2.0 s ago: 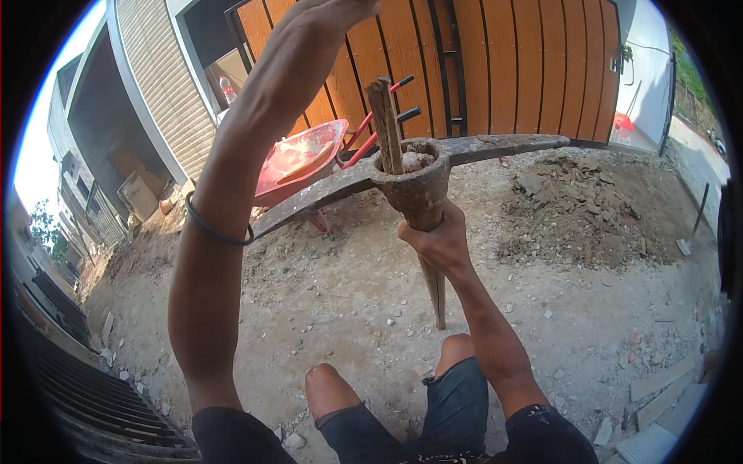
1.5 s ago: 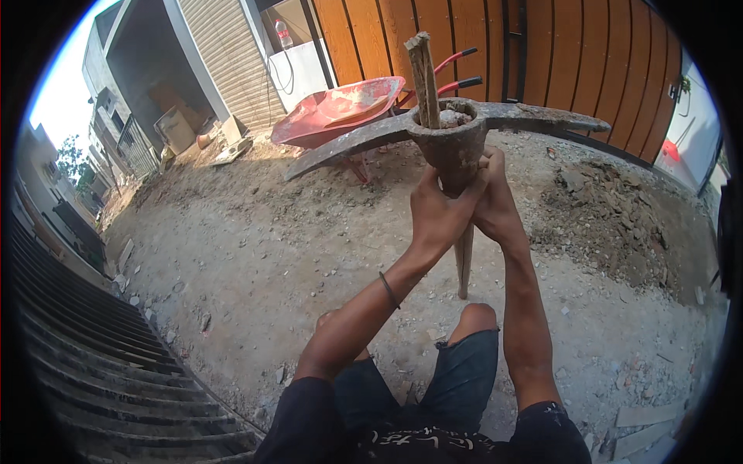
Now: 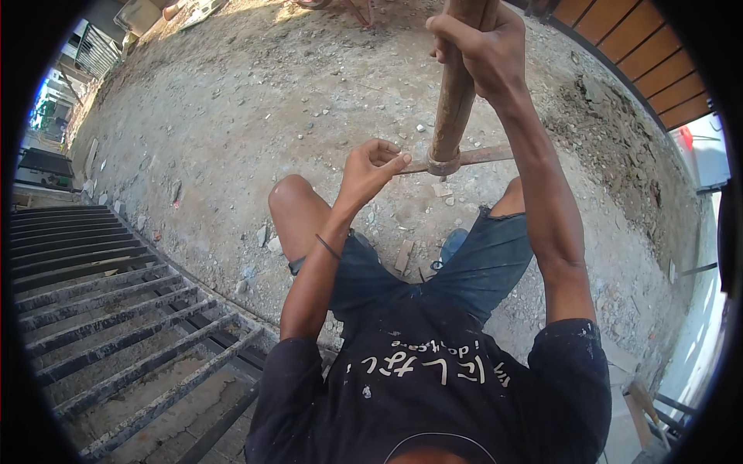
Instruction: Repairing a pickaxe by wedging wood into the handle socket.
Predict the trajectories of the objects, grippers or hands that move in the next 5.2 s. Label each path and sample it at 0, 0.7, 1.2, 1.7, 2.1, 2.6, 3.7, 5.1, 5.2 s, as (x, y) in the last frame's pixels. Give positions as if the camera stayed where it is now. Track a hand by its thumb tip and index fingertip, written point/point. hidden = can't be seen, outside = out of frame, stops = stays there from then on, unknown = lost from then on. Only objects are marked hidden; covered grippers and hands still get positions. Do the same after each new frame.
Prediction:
pickaxe with wooden handle: (453, 110) (407, 121) (467, 116) (510, 133) (519, 131) (518, 135) (436, 128) (422, 123) (421, 125)
small wooden wedge: hidden hidden (410, 191) (408, 190) (436, 174) (432, 173) (393, 186) hidden hidden
left hand: (418, 166)/(405, 148) (411, 181)/(402, 168) (389, 171)/(375, 164) (400, 196)/(398, 194) (433, 179)/(431, 175) (428, 175)/(429, 169) (395, 181)/(395, 174) (402, 183)/(400, 173) (401, 184)/(400, 175)
right hand: (436, 20)/(448, 21) (395, 138)/(400, 135) (492, 68)/(494, 70) (539, 104)/(540, 106) (563, 93)/(567, 94) (586, 105)/(587, 107) (450, 89)/(452, 91) (429, 93)/(429, 96) (425, 94)/(425, 97)

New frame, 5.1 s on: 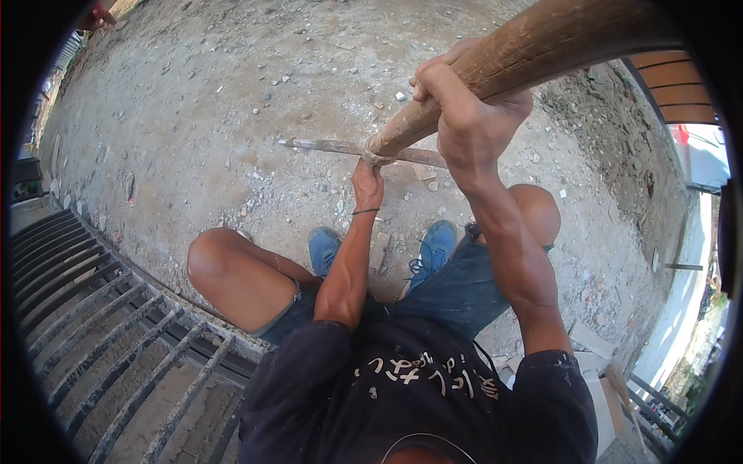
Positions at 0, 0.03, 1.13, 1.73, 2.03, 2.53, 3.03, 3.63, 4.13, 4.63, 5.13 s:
pickaxe with wooden handle: (409, 123) (406, 126) (392, 127) (414, 115) (398, 127) (393, 134) (400, 134) (402, 126) (392, 104) (382, 95) (419, 128)
left hand: (376, 166)/(374, 154) (375, 168)/(374, 156) (377, 174)/(371, 168) (373, 169)/(370, 159) (363, 177)/(359, 170) (370, 174)/(366, 168) (373, 171)/(369, 161) (373, 173)/(366, 164) (368, 186)/(361, 176) (367, 183)/(355, 169) (356, 187)/(346, 170)
right hand: (422, 74)/(422, 81) (415, 76)/(415, 81) (394, 75)/(398, 78) (426, 58)/(430, 60) (408, 69)/(413, 73) (392, 82)/(397, 91) (405, 77)/(410, 79) (413, 61)/(415, 63) (370, 97)/(375, 99) (356, 93)/(364, 89) (434, 55)/(439, 63)

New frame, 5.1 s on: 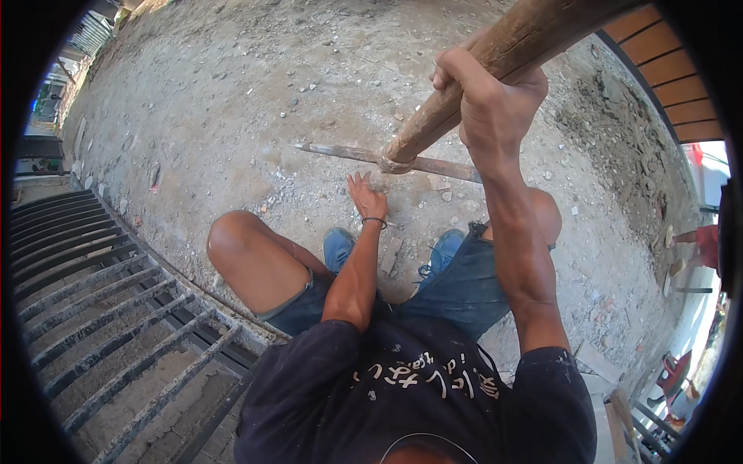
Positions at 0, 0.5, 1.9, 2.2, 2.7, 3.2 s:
pickaxe with wooden handle: (430, 121) (399, 136) (385, 105) (371, 100) (352, 143) (233, 202)
left hand: (376, 190)/(367, 173) (339, 197)/(327, 191) (271, 119)/(244, 82) (367, 109)/(315, 33) (352, 77)/(339, 98) (86, 162)/(99, 204)
right hand: (444, 59)/(447, 65) (380, 86)/(392, 86) (366, 110)/(374, 110) (361, 133)/(364, 111) (361, 181)/(359, 128) (231, 219)/(231, 208)

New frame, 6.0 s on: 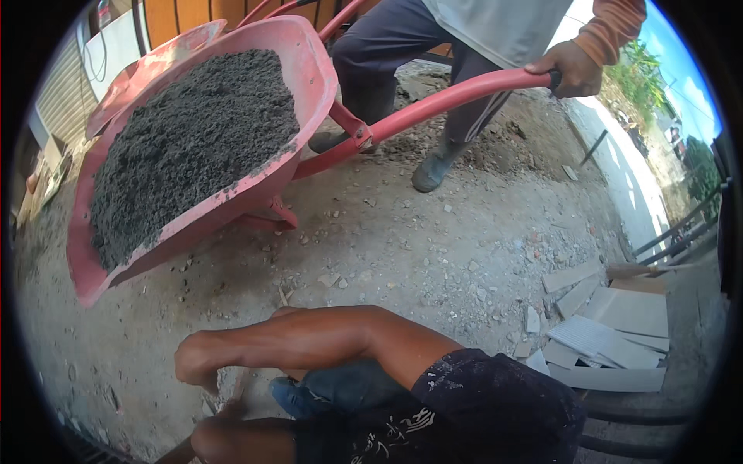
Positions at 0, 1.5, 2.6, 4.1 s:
pickaxe with wooden handle: hidden (168, 321) (207, 311) (280, 264)
right hand: (225, 388)/(213, 370) (232, 313)/(187, 265) (200, 257)/(191, 243) (348, 158)/(349, 154)

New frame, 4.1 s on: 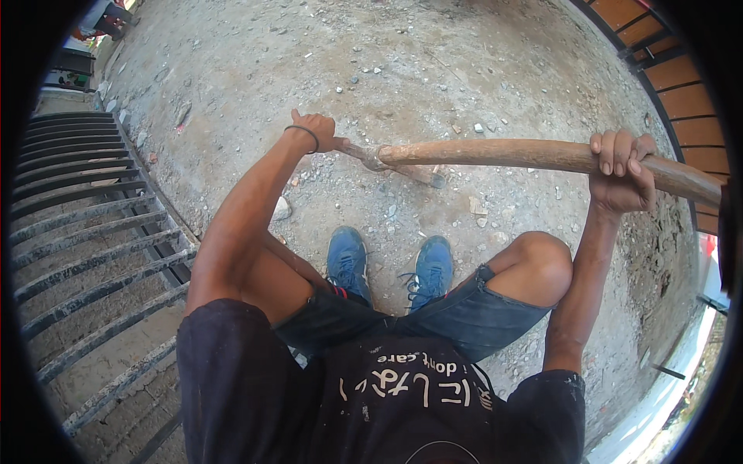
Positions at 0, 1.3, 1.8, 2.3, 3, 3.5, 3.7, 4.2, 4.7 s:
pickaxe with wooden handle: (476, 152) (447, 77) (395, 75) (396, 103) (395, 103) (410, 91) (411, 93) (407, 87) (406, 89)
left hand: (346, 134)/(328, 126) (296, 109)/(300, 91) (285, 114)/(287, 99) (279, 116)/(282, 101) unknown
right hand: (637, 166)/(638, 164) (482, 31)/(496, 27) (364, 40)/(387, 23) (397, 44)/(418, 33) (392, 52)/(412, 33) (360, 64)/(375, 38) (372, 61)/(391, 33) (360, 64)/(376, 37) (359, 65)/(373, 39)

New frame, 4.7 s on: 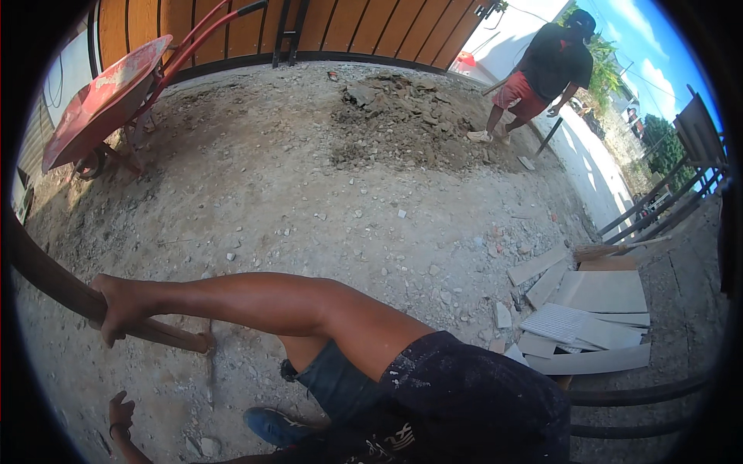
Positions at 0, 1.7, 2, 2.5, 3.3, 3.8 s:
right hand: (114, 346)/(104, 322) (113, 344)/(111, 327) (113, 344)/(105, 318) (114, 343)/(106, 324) (117, 335)/(108, 316) (116, 332)/(116, 312)

